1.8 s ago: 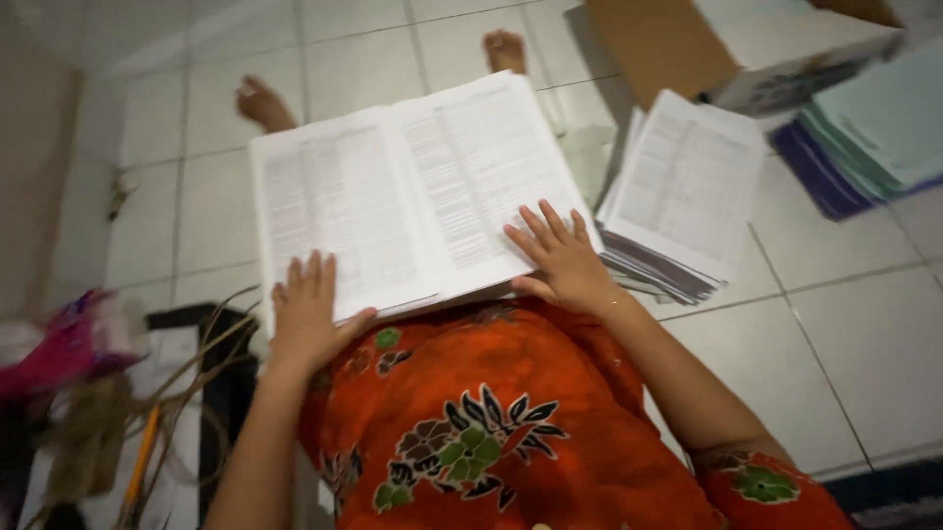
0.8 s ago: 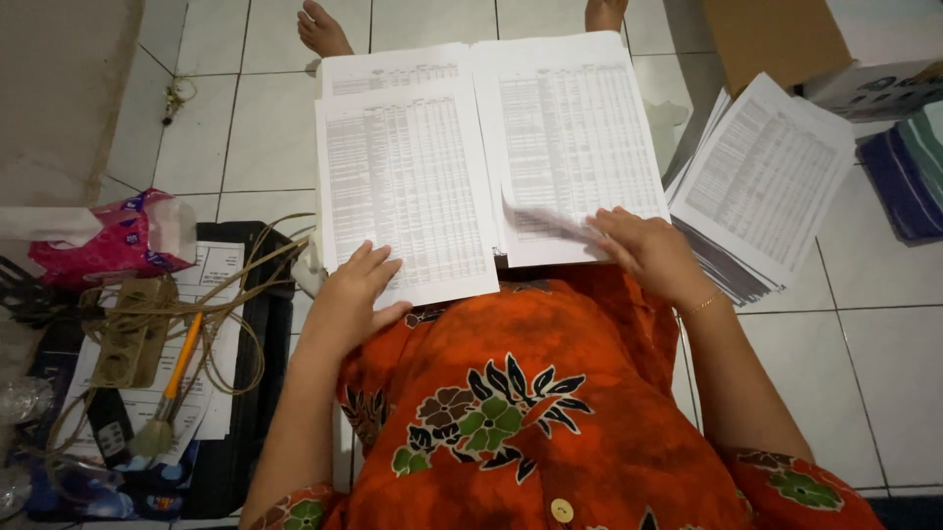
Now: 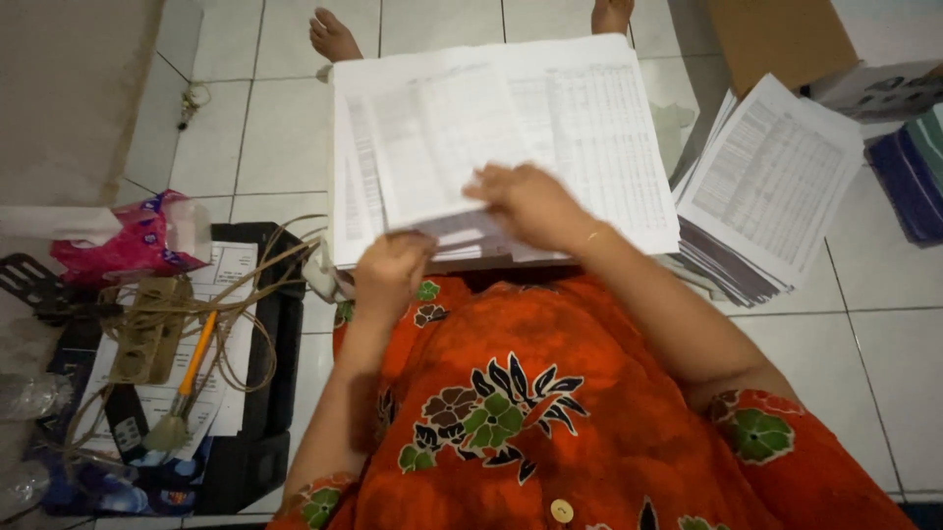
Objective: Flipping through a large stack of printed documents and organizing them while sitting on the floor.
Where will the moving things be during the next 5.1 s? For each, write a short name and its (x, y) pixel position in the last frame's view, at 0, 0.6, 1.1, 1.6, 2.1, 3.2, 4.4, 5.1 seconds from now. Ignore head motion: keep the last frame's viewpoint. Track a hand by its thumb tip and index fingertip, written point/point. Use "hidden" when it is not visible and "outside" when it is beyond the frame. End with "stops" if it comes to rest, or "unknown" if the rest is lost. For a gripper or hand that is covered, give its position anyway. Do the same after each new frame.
bunch of printed sheets: (449, 155) (488, 59) (595, 159) (591, 160) (479, 110) (595, 143) (421, 168) (605, 133)
left hand: (430, 247)/(431, 247) (510, 266)/(503, 232) (513, 261)/(514, 252) (526, 236)/(529, 235) (444, 287)/(410, 232) (534, 264)/(518, 246) (377, 271)/(373, 278) (530, 256)/(522, 229)
right hand: (495, 209)/(461, 195) (620, 101)/(609, 109) (641, 238)/(595, 211) (598, 262)/(583, 226) (560, 156)/(537, 140) (646, 217)/(612, 195) (458, 259)/(434, 235) (652, 213)/(629, 193)

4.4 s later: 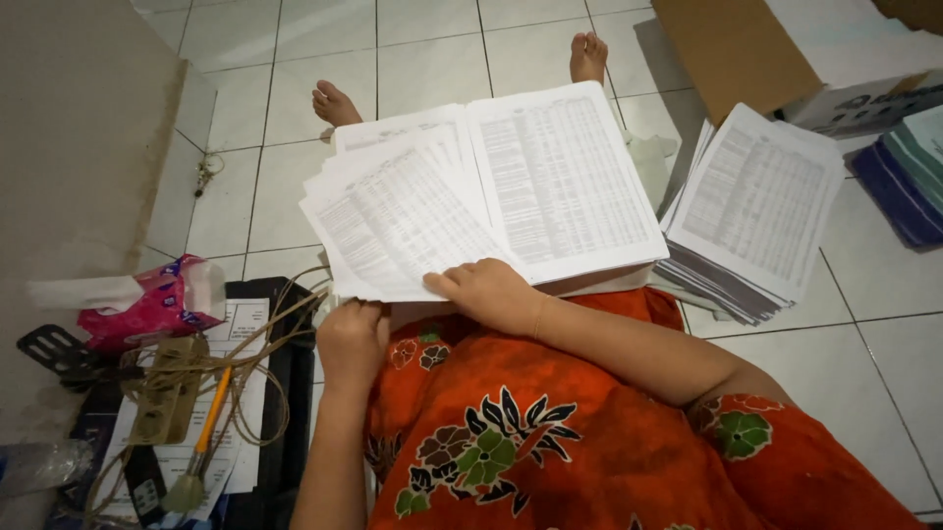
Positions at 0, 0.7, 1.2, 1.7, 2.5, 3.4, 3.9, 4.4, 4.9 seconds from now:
bunch of printed sheets: (413, 218) (582, 172) (585, 174) (588, 173) (559, 132) (460, 238) (476, 267) (474, 160) (477, 171)
left hand: (378, 317)/(374, 324) (523, 292)/(513, 266) (519, 272)/(519, 271) (516, 269)/(517, 267) (465, 327)/(419, 264) (436, 334)/(405, 327) (414, 321)/(405, 313) (421, 262)/(390, 229) (425, 208)/(386, 178)
right hand: (453, 299)/(429, 279) (635, 242)/(611, 225) (615, 265)/(606, 259) (589, 263)/(597, 257) (609, 190)/(604, 191) (499, 325)/(483, 319) (564, 267)/(570, 289) (575, 235)/(580, 204) (560, 202)/(582, 165)

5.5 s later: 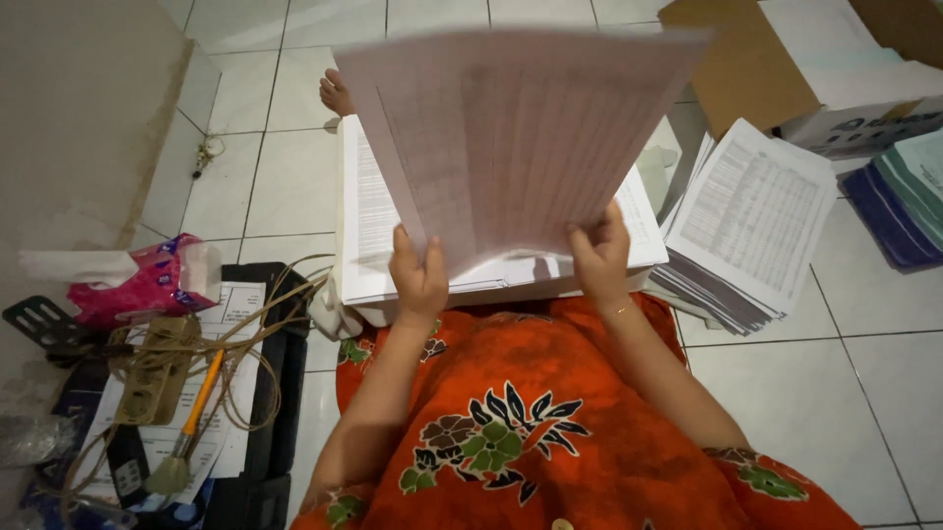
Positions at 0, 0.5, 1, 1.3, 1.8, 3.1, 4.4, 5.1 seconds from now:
bunch of printed sheets: (516, 147) (626, 138) (830, 178) (770, 206) (800, 195) (748, 203) stops
bunch of printed sheets: (582, 170) (582, 170) (582, 170) (582, 170) (582, 170) (500, 175) (586, 184) (433, 181)
left hand: (431, 245)/(431, 230) (513, 247)/(514, 211) (704, 236)/(706, 210) (684, 262)/(678, 254) (755, 227)/(749, 193) (411, 296)/(420, 289) (532, 271)/(519, 278) (428, 317)/(386, 263)
right hand: (574, 228)/(584, 197) (655, 260)/(676, 232) (817, 281)/(851, 253) (776, 287)/(811, 264) (786, 279)/(833, 265) (518, 251)/(495, 228) (619, 280)/(591, 253) (478, 237)/(454, 228)

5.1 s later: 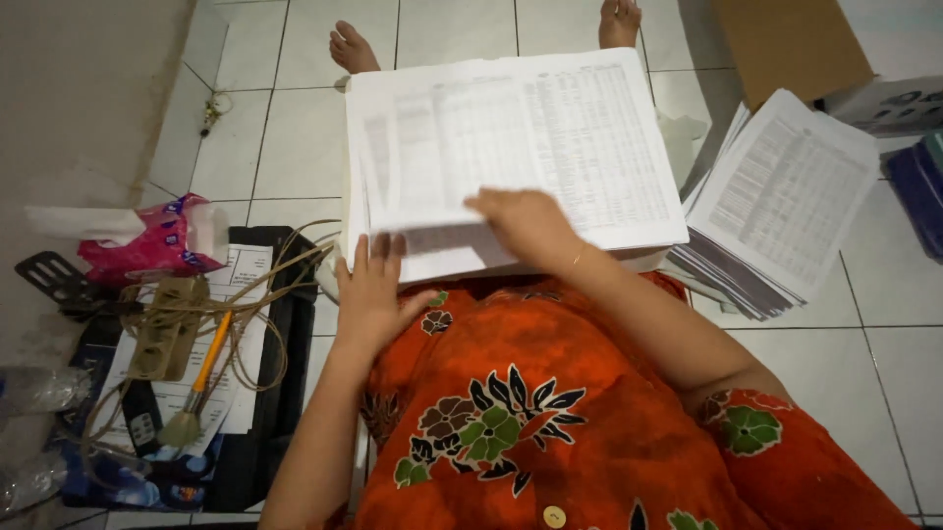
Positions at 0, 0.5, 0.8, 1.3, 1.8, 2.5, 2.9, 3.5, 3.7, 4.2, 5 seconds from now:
bunch of printed sheets: (449, 155) (440, 178) (458, 152) (590, 97) (580, 149) (553, 117) (444, 170) (473, 130) (551, 91) (595, 144) (476, 73)
left hand: (440, 296)/(399, 239) (388, 279)/(379, 293) (391, 231)/(374, 213) (532, 267)/(528, 238) (535, 260)/(516, 246) (487, 245)/(450, 186) (431, 287)/(414, 240) (445, 242)/(414, 215) (522, 265)/(515, 233) (541, 258)/(534, 233) (442, 292)/(433, 248)
right hand: (494, 215)/(469, 205) (478, 262)/(436, 225) (492, 214)/(481, 190) (666, 157)/(643, 146) (632, 239)/(618, 206) (611, 184)/(605, 184) (493, 221)/(466, 216) (548, 145)/(562, 161) (655, 147)/(629, 135) (623, 244)/(623, 236) (544, 133)/(542, 135)

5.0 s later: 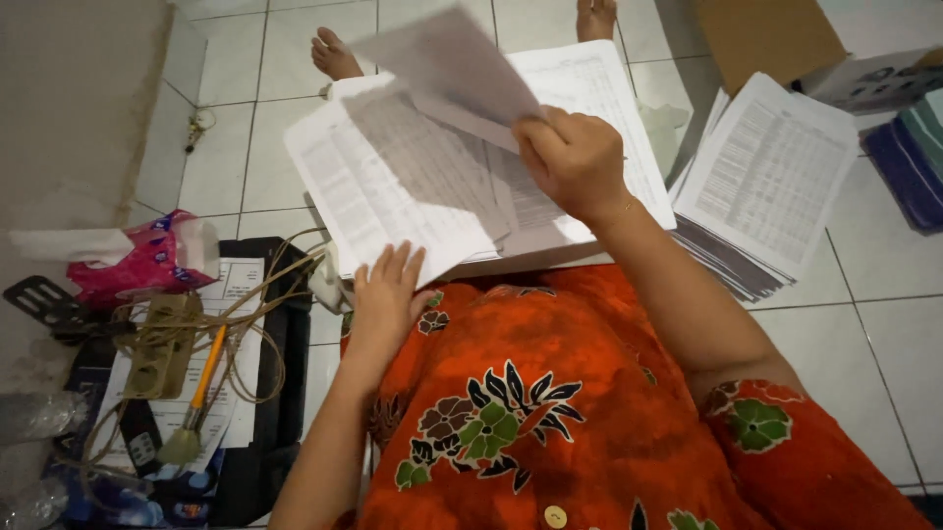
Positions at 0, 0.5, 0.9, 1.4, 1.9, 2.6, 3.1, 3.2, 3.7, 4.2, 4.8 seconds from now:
bunch of printed sheets: (454, 77) (407, 157) (399, 190) (457, 172) (505, 167) (494, 213) (498, 111) (515, 84) (515, 108) (537, 62) (521, 47)
left hand: (434, 295)/(423, 252) (412, 276)/(419, 268) (423, 292)/(434, 285) (384, 290)/(341, 279) (364, 265)/(336, 247) (458, 276)/(437, 263) (444, 239)/(414, 205) (435, 215)/(398, 183) (420, 166)/(376, 120) (421, 160)/(423, 128) (458, 169)/(456, 146)
right hand: (524, 132)/(522, 134) (461, 220)/(466, 225) (458, 274)/(464, 264) (570, 212)/(563, 218) (606, 232)/(594, 231) (585, 248)/(604, 249) (601, 217)/(615, 189) (598, 192)/(631, 155) (591, 147)/(644, 88) (605, 137)/(636, 79) (579, 159)/(593, 124)

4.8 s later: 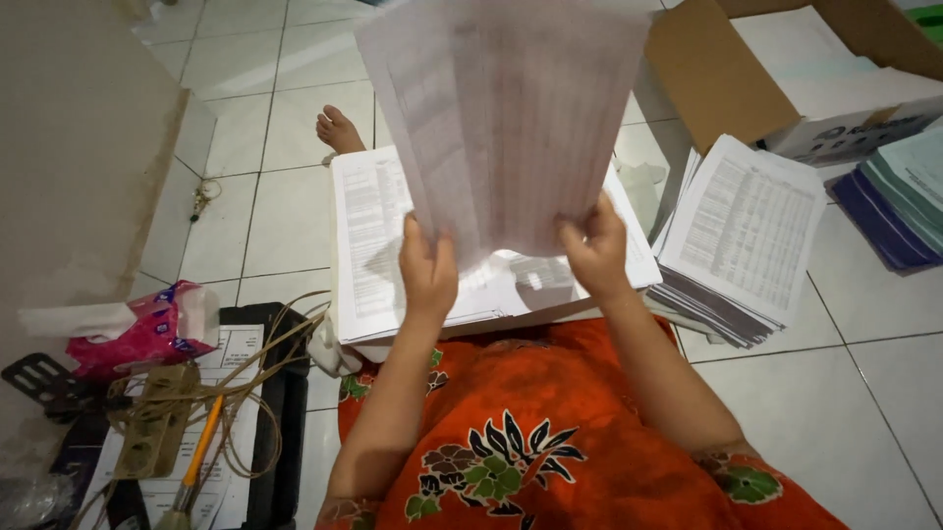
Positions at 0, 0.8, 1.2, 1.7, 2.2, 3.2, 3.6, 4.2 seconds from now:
bunch of printed sheets: (504, 125) (592, 154) (798, 166) (747, 224) stops
bunch of printed sheets: (591, 181) (591, 181) (591, 181) (591, 181) (591, 181) (579, 216) (439, 231) (528, 178)
left hand: (451, 234)/(449, 214) (508, 289)/(502, 244) (687, 237)/(695, 191) (680, 267)/(673, 260) (669, 129)/(652, 134) (392, 359)/(408, 336) (410, 334)/(415, 336) (525, 315)/(513, 285)
right hand: (564, 220)/(573, 189) (648, 275)/(670, 243) (808, 281)/(847, 258) (780, 294)/(800, 280) (778, 257)/(826, 245) (635, 311)/(601, 266) (464, 333)/(451, 292) (615, 211)/(586, 193)

